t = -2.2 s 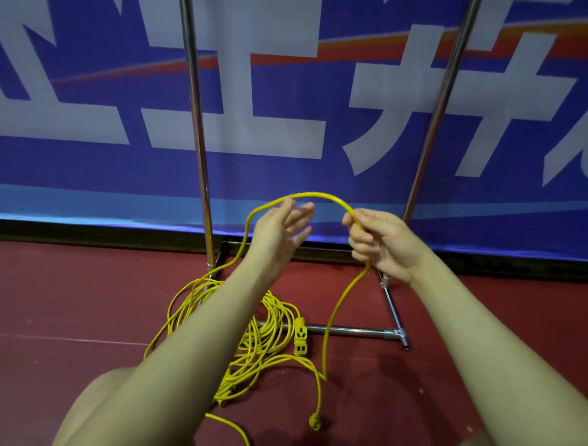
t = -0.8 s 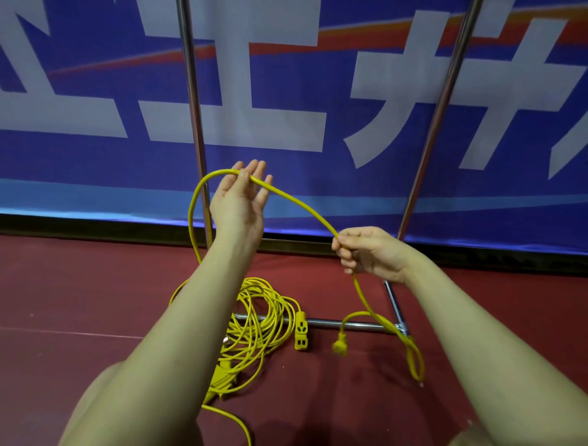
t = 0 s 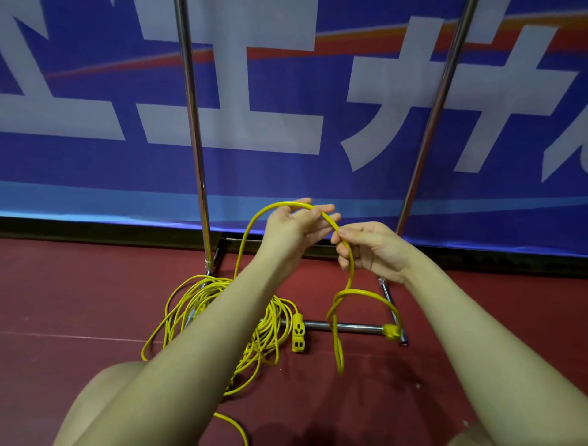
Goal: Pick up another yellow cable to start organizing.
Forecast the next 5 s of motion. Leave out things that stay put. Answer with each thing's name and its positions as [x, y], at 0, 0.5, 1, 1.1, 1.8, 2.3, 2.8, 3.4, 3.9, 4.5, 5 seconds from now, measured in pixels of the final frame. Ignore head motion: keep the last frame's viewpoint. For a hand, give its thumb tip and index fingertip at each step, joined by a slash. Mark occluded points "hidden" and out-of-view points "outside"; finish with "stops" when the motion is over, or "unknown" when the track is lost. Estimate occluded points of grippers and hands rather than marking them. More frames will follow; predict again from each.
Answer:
yellow extension cord: [322, 214] [320, 212] [308, 219] [317, 227] [307, 226] [309, 230] [302, 236] [311, 220] [313, 207] [359, 222] [309, 236]
left hand: [319, 208]/[313, 200] [311, 203]/[308, 202] [296, 194]/[289, 191] [316, 207]/[304, 197] [288, 209]/[270, 197] [263, 209]/[247, 206] [255, 201]/[260, 204] [293, 202]/[264, 189] [289, 182]/[273, 177] [335, 244]/[348, 254] [301, 196]/[303, 194]
right hand: [337, 232]/[331, 244] [335, 241]/[331, 250] [334, 255]/[327, 262] [331, 253]/[324, 259] [359, 226]/[356, 234] [405, 218]/[388, 222] [378, 241]/[357, 261] [363, 248]/[348, 257] [349, 240]/[350, 235] [365, 185]/[371, 184] [332, 220]/[320, 230]

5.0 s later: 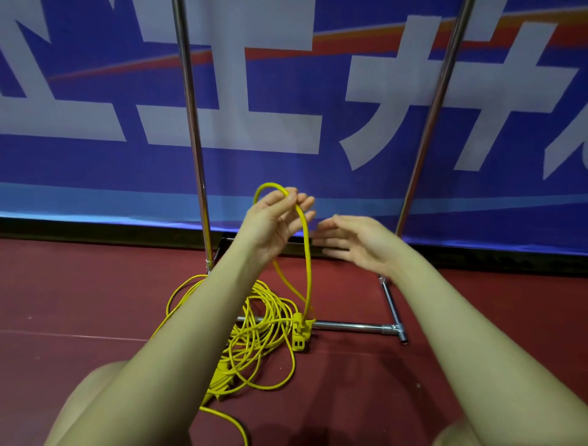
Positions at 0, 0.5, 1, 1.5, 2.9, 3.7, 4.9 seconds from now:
yellow extension cord: [305, 235] [311, 241] [309, 203] [309, 238] [318, 250] [326, 240] [314, 250]
left hand: [298, 195]/[299, 193] [275, 195]/[285, 203] [289, 207]/[308, 217] [279, 191]/[290, 190] [301, 214]/[322, 252] [330, 231]/[334, 225] [322, 239]/[335, 239]
right hand: [329, 219]/[317, 229] [313, 218]/[314, 211] [333, 194]/[326, 195] [314, 226]/[303, 232] [346, 240]/[347, 241] [362, 193]/[350, 204] [362, 189]/[361, 187]

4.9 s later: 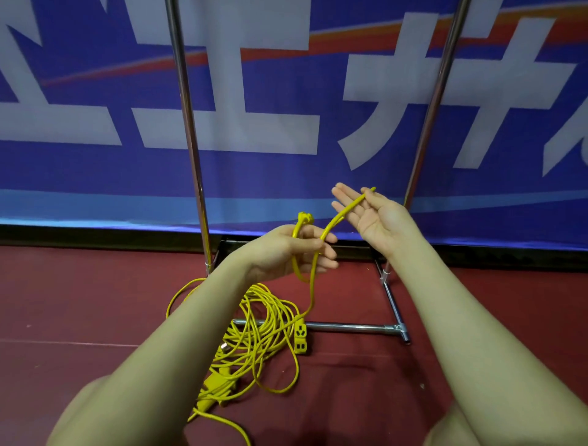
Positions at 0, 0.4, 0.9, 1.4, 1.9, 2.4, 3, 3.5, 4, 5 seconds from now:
yellow extension cord: [315, 253] [309, 245] [307, 259] [300, 292] [302, 247] [298, 252] [269, 274] [282, 287] [295, 256] [290, 270]
left hand: [324, 242]/[337, 242] [287, 196]/[290, 190] [272, 192]/[285, 221] [270, 190]/[282, 213] [274, 199]/[284, 202] [258, 191]/[272, 196] [263, 194]/[273, 197] [264, 180]/[273, 183] [267, 198]/[275, 203] [314, 264]/[330, 287]
right hand: [362, 190]/[362, 188] [308, 232]/[301, 239] [333, 207]/[328, 214] [344, 200]/[330, 209] [337, 201]/[328, 206] [332, 258]/[331, 258] [319, 245]/[313, 251] [287, 240]/[289, 252] [323, 269]/[329, 277] [341, 235]/[333, 229]

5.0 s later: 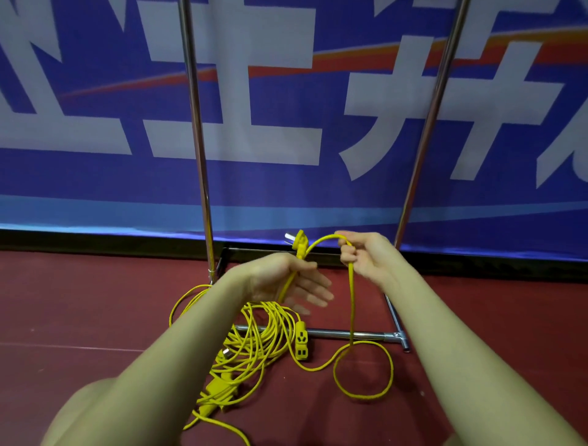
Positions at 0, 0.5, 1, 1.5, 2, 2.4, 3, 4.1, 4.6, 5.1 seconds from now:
yellow extension cord: [294, 274] [312, 269] [279, 250] [304, 276] [294, 259] [281, 249] [289, 252] [308, 271] [284, 261] [280, 265]
left hand: [317, 268]/[332, 291] [340, 256]/[343, 262] [271, 193]/[287, 192] [327, 250]/[345, 261] [289, 196]/[295, 200] [263, 181]/[272, 187] [271, 188]/[290, 179] [338, 270]/[350, 270] [279, 201]/[282, 198] [297, 233]/[314, 239]
right hand: [342, 242]/[335, 236] [344, 206]/[340, 204] [313, 237]/[303, 254] [346, 192]/[341, 188] [316, 230]/[308, 238] [294, 231]/[286, 241] [318, 256]/[316, 266] [359, 188]/[335, 203] [312, 236]/[301, 252] [346, 204]/[339, 205]

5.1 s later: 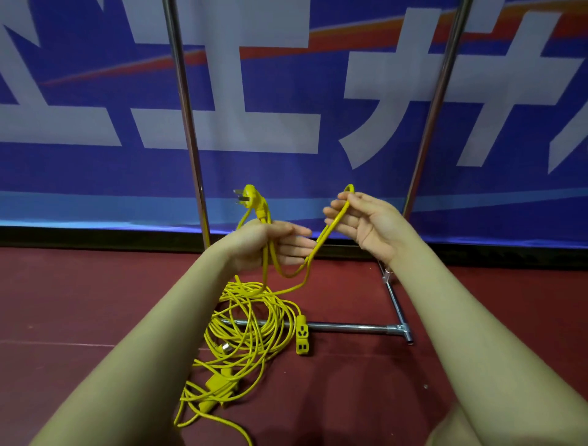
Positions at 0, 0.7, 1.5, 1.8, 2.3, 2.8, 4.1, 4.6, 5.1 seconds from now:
yellow extension cord: [276, 262] [284, 256] [286, 256] [283, 253] [295, 253] [297, 253] [290, 268] [303, 268] [283, 249]
left hand: [293, 228]/[312, 234] [285, 189]/[289, 188] [268, 177]/[290, 169] [250, 175]/[271, 165] [275, 177]/[294, 165] [268, 177]/[288, 170] [324, 238]/[341, 257] [343, 248]/[349, 250] [261, 176]/[271, 168]
right hand: [346, 195]/[338, 197] [317, 220]/[308, 223] [295, 226]/[293, 233] [310, 234]/[314, 235] [304, 238]/[308, 247] [314, 222]/[316, 235] [360, 195]/[355, 203] [369, 179]/[350, 195] [314, 244]/[311, 258]

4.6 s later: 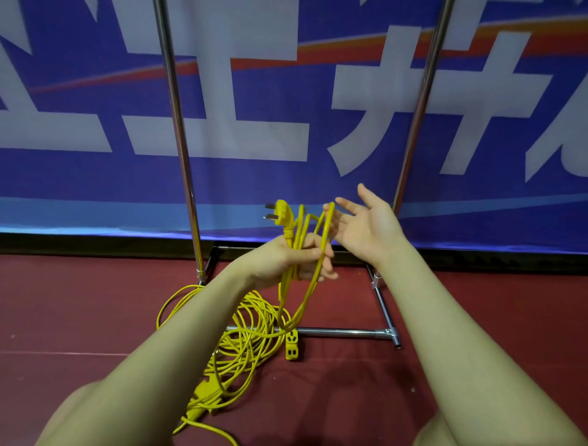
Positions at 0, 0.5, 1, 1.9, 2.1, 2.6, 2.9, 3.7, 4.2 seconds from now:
yellow extension cord: [289, 271] [270, 253] [267, 270] [277, 252] [268, 254] [276, 260] [270, 260] [276, 261] [261, 259]
left hand: [327, 252]/[333, 254] [249, 183]/[259, 175] [289, 230]/[306, 244] [279, 198]/[279, 194] [267, 192]/[283, 187] [263, 189]/[281, 185] [248, 183]/[263, 176] [245, 181]/[261, 172] [259, 182]/[266, 204]
right hand: [353, 186]/[335, 201] [300, 248]/[298, 262] [333, 209]/[327, 205] [308, 234]/[295, 239] [302, 229]/[296, 235] [290, 230]/[284, 243] [299, 240]/[302, 243] [308, 248]/[312, 260] [317, 241]/[321, 253]

